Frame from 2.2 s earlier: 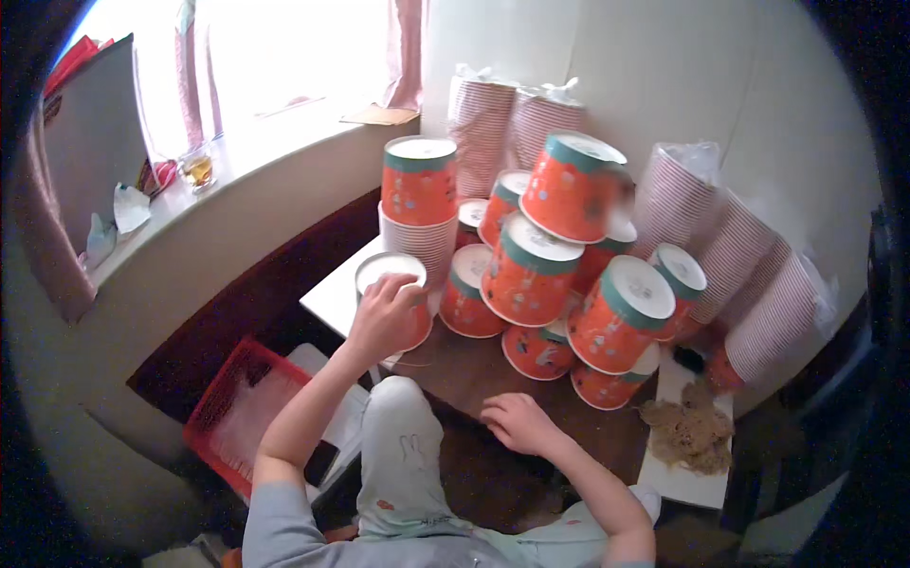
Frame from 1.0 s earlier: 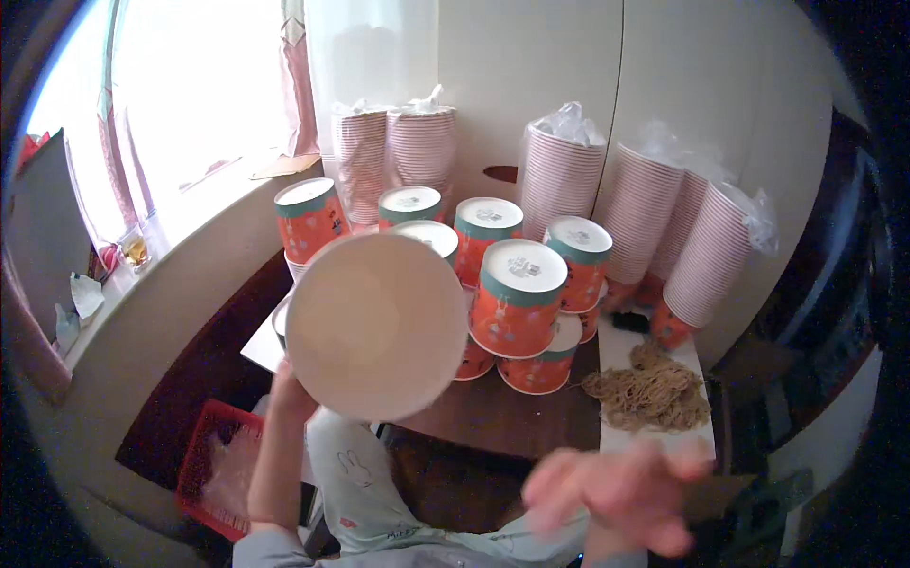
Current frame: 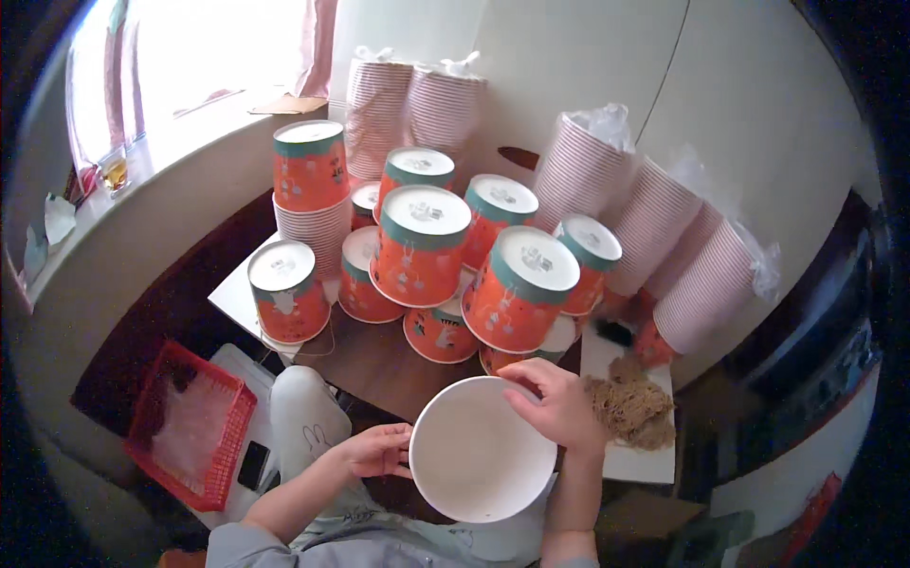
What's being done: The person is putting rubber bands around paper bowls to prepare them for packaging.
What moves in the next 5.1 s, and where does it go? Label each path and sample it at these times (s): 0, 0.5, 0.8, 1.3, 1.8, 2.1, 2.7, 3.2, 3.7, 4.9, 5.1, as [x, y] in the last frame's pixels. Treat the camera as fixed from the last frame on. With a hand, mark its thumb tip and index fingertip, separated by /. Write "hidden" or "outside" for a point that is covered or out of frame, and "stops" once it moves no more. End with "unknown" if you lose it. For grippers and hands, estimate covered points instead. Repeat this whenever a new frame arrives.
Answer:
orange paper bowl with teal band: [482, 449] [475, 451] [461, 415] [446, 426] [459, 447] [470, 430] [487, 411] [486, 402] [488, 404] [512, 414] [512, 414]
piece of tan twine: hidden hidden hidden hidden hidden hidden hidden [577, 383] [671, 334] [642, 357] [658, 420]
left hand: [411, 432]/[415, 439] [401, 429]/[409, 434] [414, 399]/[428, 379] [447, 425]/[472, 410] [428, 391]/[424, 377] [412, 376]/[416, 357] [448, 384]/[446, 352] [443, 360]/[445, 346] [448, 381]/[456, 366] [608, 338]/[604, 337] [592, 350]/[588, 348]
right hand: [510, 390]/[507, 369] [500, 388]/[507, 382] [494, 412]/[491, 404] [486, 422]/[487, 424] [484, 402]/[481, 393] [480, 382]/[481, 372] [547, 396]/[554, 386] [572, 368]/[574, 371] [713, 276]/[715, 275] [711, 368]/[712, 369] [767, 444]/[767, 442]

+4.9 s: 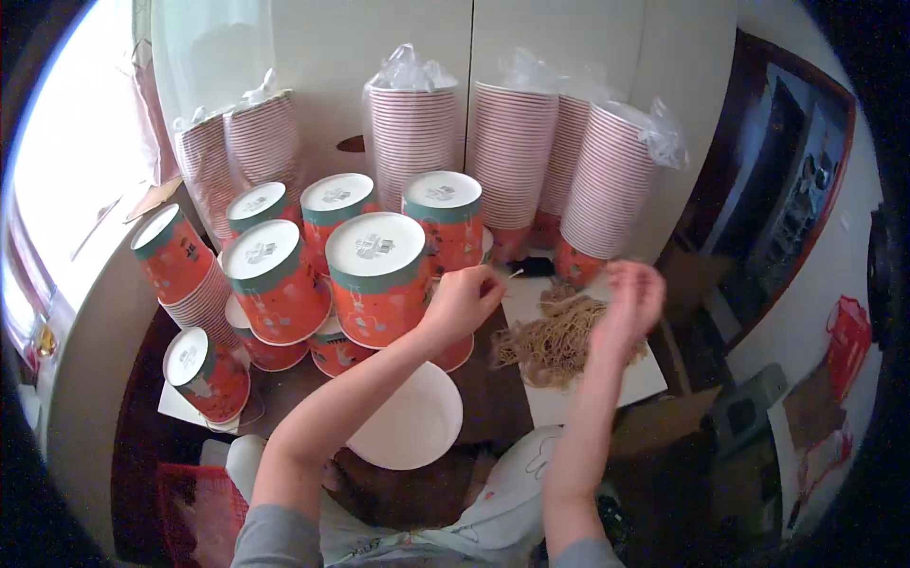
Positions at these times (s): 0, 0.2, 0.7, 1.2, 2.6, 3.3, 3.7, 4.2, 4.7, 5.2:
piece of tan twine: [547, 291] [599, 349] [561, 315] [545, 293] [379, 374] stops
left hand: [500, 287]/[496, 287] [499, 302]/[494, 302] [478, 137]/[475, 139] [480, 73]/[480, 74] [362, 382]/[380, 378] [368, 384]/[380, 380] stops
right hand: [636, 269]/[639, 269] [748, 327]/[747, 323] [762, 352]/[760, 344] [761, 362]/[762, 356] [387, 384]/[390, 374] stops

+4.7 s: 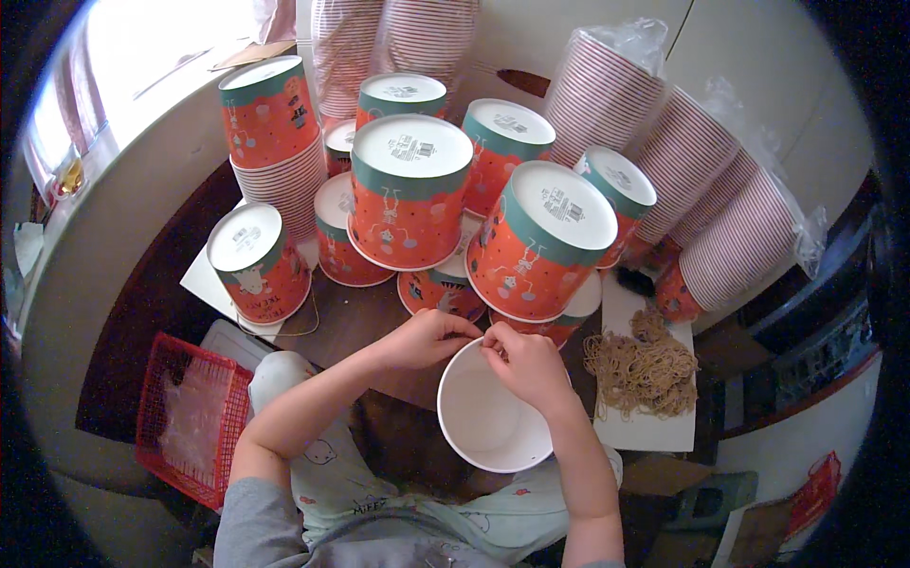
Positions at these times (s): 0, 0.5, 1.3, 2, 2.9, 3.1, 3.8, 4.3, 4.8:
orange paper bowl with teal band: [498, 406] [498, 405] [501, 405] [506, 395] [532, 388] stops
piece of tan twine: [481, 337] [483, 337] [485, 343] [429, 336] [482, 342] [493, 340] [487, 323] [482, 353] [470, 339]
left hand: [470, 346]/[478, 339] [472, 343]/[473, 337] [406, 272]/[404, 274] [422, 279]/[424, 279] [479, 331]/[477, 337] [484, 319]/[482, 325] [488, 343]/[495, 353] [476, 336]/[481, 347] [464, 319]/[468, 326]
right hand: [487, 347]/[493, 343] [483, 353]/[494, 339] [589, 343]/[589, 334] [508, 462]/[495, 437] [497, 343]/[495, 355] [527, 329]/[517, 331] [502, 309]/[502, 289] [499, 354]/[502, 343] [490, 367]/[491, 357]

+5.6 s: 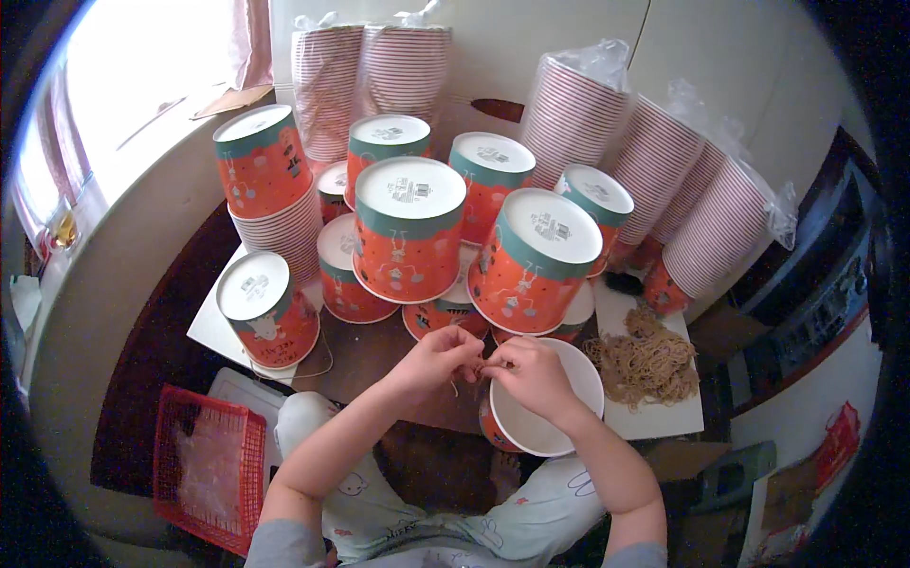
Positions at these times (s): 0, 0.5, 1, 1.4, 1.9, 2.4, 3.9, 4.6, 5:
piece of tan twine: [479, 364] [486, 365] [487, 365] [489, 364] [486, 362] [485, 364] [497, 367] [495, 382] [490, 380]
left hand: [481, 351]/[475, 350] [481, 380]/[478, 370] [475, 366]/[479, 357] [480, 360]/[483, 358] [483, 366]/[482, 355] [482, 364]/[482, 336] [476, 366]/[484, 323] [491, 378]/[495, 340] [488, 378]/[494, 339]
right hand: [488, 369]/[494, 361] [494, 363]/[498, 359] [496, 361]/[500, 358] [495, 362]/[500, 358] [493, 363]/[498, 360] [496, 366]/[498, 363] [567, 344]/[569, 324] [514, 386]/[515, 361] [501, 381]/[504, 369]

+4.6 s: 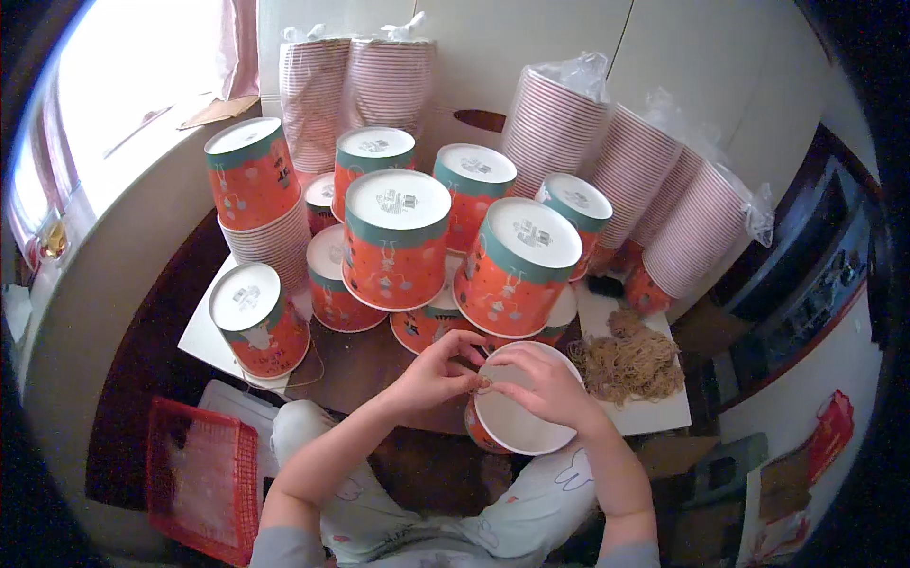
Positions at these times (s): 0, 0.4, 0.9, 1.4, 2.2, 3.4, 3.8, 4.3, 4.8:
left hand: [479, 380]/[481, 344] [476, 380]/[480, 343] [476, 377]/[481, 345] [473, 391]/[476, 372] [472, 373]/[472, 371] [476, 378]/[475, 378] [475, 374]/[476, 372] stops
right hand: [501, 387]/[502, 363] [489, 382]/[491, 370] [497, 372]/[500, 370] stops

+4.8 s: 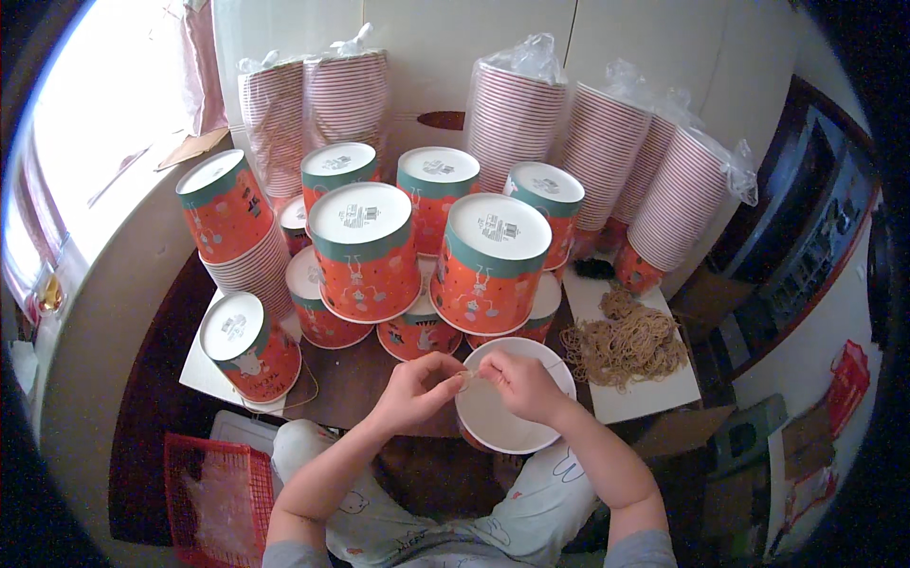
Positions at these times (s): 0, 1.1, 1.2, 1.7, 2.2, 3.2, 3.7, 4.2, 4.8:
piece of tan twine: [471, 376] [468, 377] [468, 376] [466, 384] [462, 380] [463, 376] [472, 366] [460, 381] [421, 458]
left hand: [460, 378]/[459, 371] [461, 372]/[460, 368] [459, 372]/[458, 368] [458, 384]/[459, 384] [456, 378]/[456, 377] [452, 370]/[450, 366] [456, 377]/[456, 362] [459, 389]/[459, 375] [425, 417]/[426, 405]
right hand: [484, 371]/[487, 370] [479, 378]/[482, 375] [480, 378]/[482, 375] [473, 384]/[480, 380] [473, 381]/[477, 375] [479, 383]/[478, 379] [490, 361]/[490, 355] [469, 383]/[468, 365] [419, 534]/[402, 524]

